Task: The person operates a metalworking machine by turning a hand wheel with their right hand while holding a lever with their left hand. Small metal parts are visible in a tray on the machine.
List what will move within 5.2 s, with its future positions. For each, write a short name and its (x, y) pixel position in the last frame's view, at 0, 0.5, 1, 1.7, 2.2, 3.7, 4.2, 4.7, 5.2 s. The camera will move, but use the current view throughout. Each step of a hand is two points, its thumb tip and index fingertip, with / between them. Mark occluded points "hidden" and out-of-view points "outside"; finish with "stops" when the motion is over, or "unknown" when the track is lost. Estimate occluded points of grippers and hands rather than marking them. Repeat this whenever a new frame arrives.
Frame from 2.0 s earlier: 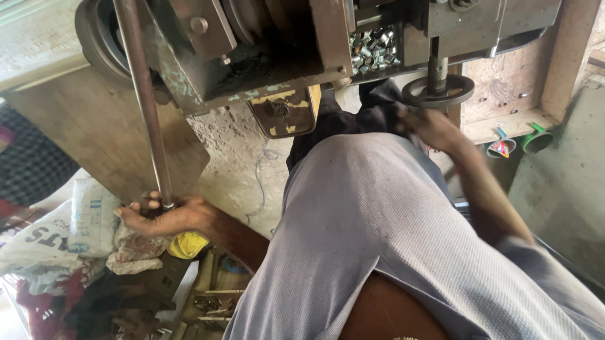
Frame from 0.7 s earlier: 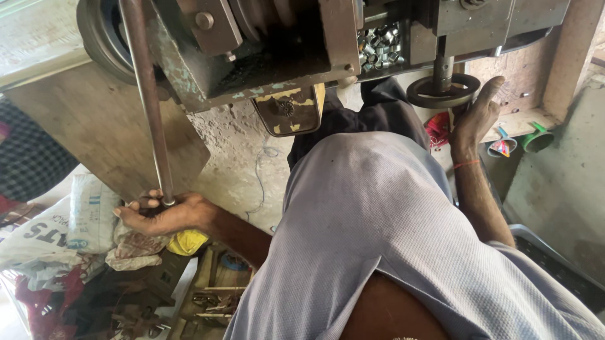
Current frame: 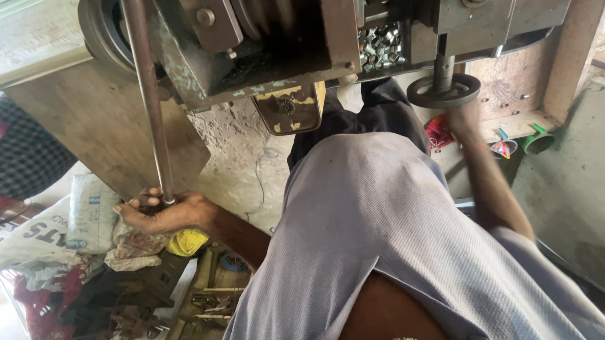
left hand: (116, 212)/(134, 208) (130, 214)/(139, 206) (120, 214)/(128, 207) (117, 213)/(135, 209) stops
right hand: (446, 92)/(444, 89) (433, 93)/(426, 85) (430, 99)/(425, 92) (500, 79)/(456, 86) (419, 97)/(419, 96) (496, 83)/(455, 83) (486, 87)/(450, 107) (450, 107)/(438, 104) (414, 107)/(409, 100)

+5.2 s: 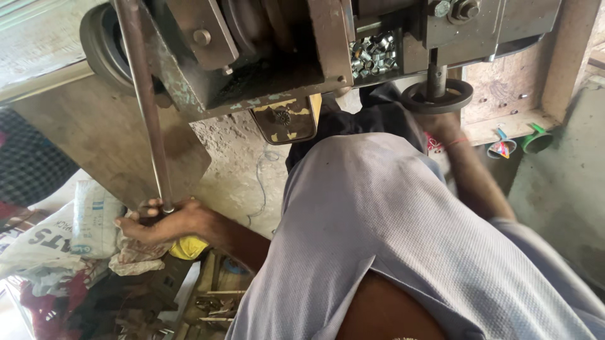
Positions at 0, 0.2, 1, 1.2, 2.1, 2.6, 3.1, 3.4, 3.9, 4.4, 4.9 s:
left hand: (116, 222)/(136, 221) (118, 219)/(137, 218) (119, 219)/(138, 216) (118, 220)/(138, 217) (130, 221)/(143, 216) (118, 220)/(135, 218) stops
right hand: (412, 109)/(407, 102) (436, 108)/(433, 100) (496, 82)/(453, 100) (497, 90)/(455, 103) (428, 98)/(426, 90) (425, 100)/(426, 91) (494, 86)/(452, 99) (499, 86)/(459, 104) (456, 99)/(445, 103) (422, 105)/(422, 96) (412, 107)/(410, 106)

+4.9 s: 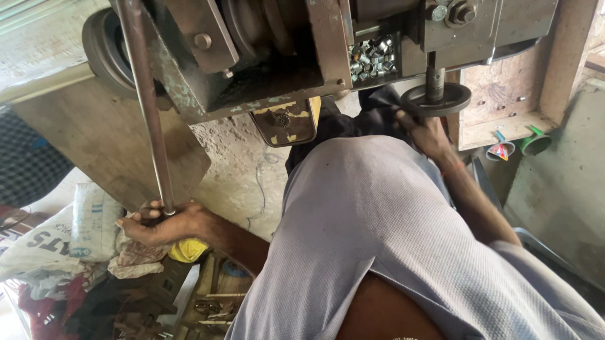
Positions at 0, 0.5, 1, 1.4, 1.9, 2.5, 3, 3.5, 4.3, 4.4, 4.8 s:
right hand: (411, 113)/(408, 112) (485, 90)/(445, 101) (398, 109)/(404, 111) (410, 126)/(407, 126) (421, 116)/(416, 106) (485, 95)/(450, 95) (462, 98)/(433, 113) (428, 120)/(419, 121) (427, 104)/(424, 100) (404, 113)/(402, 118) (488, 89)/(447, 101)

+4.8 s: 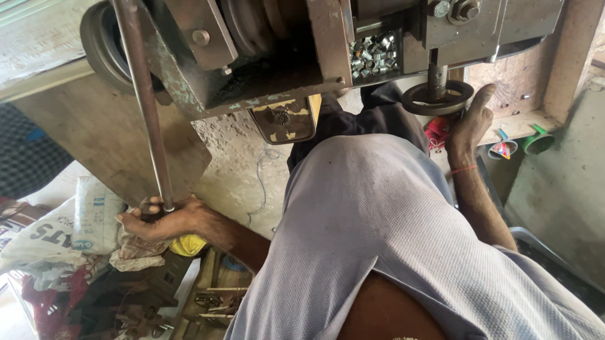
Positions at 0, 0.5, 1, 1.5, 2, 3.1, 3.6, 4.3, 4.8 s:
right hand: (492, 88)/(450, 100) (419, 103)/(417, 111) (409, 119)/(410, 125) (430, 114)/(427, 101) (477, 98)/(444, 107) (432, 120)/(422, 123) (416, 115)/(409, 103) (496, 92)/(458, 92) (468, 97)/(443, 108)

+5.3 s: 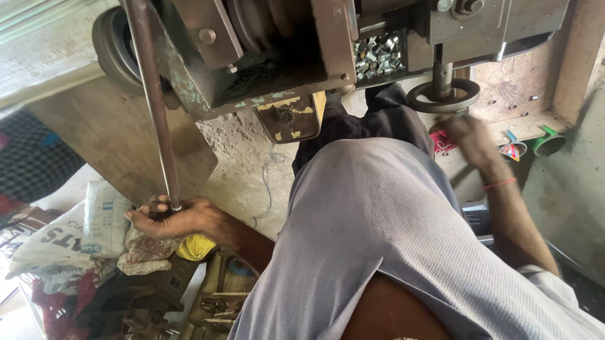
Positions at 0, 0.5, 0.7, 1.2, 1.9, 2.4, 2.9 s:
left hand: (133, 215)/(131, 210) (125, 217)/(143, 215) (126, 217)/(144, 214) (126, 217)/(142, 214) (128, 217)/(145, 213) (132, 217)/(147, 216) (126, 217)/(141, 214)
right hand: (443, 116)/(437, 115) (412, 113)/(414, 108) (449, 103)/(441, 100) (500, 90)/(459, 97) (404, 105)/(410, 109) (422, 113)/(420, 107) (454, 105)/(445, 95)

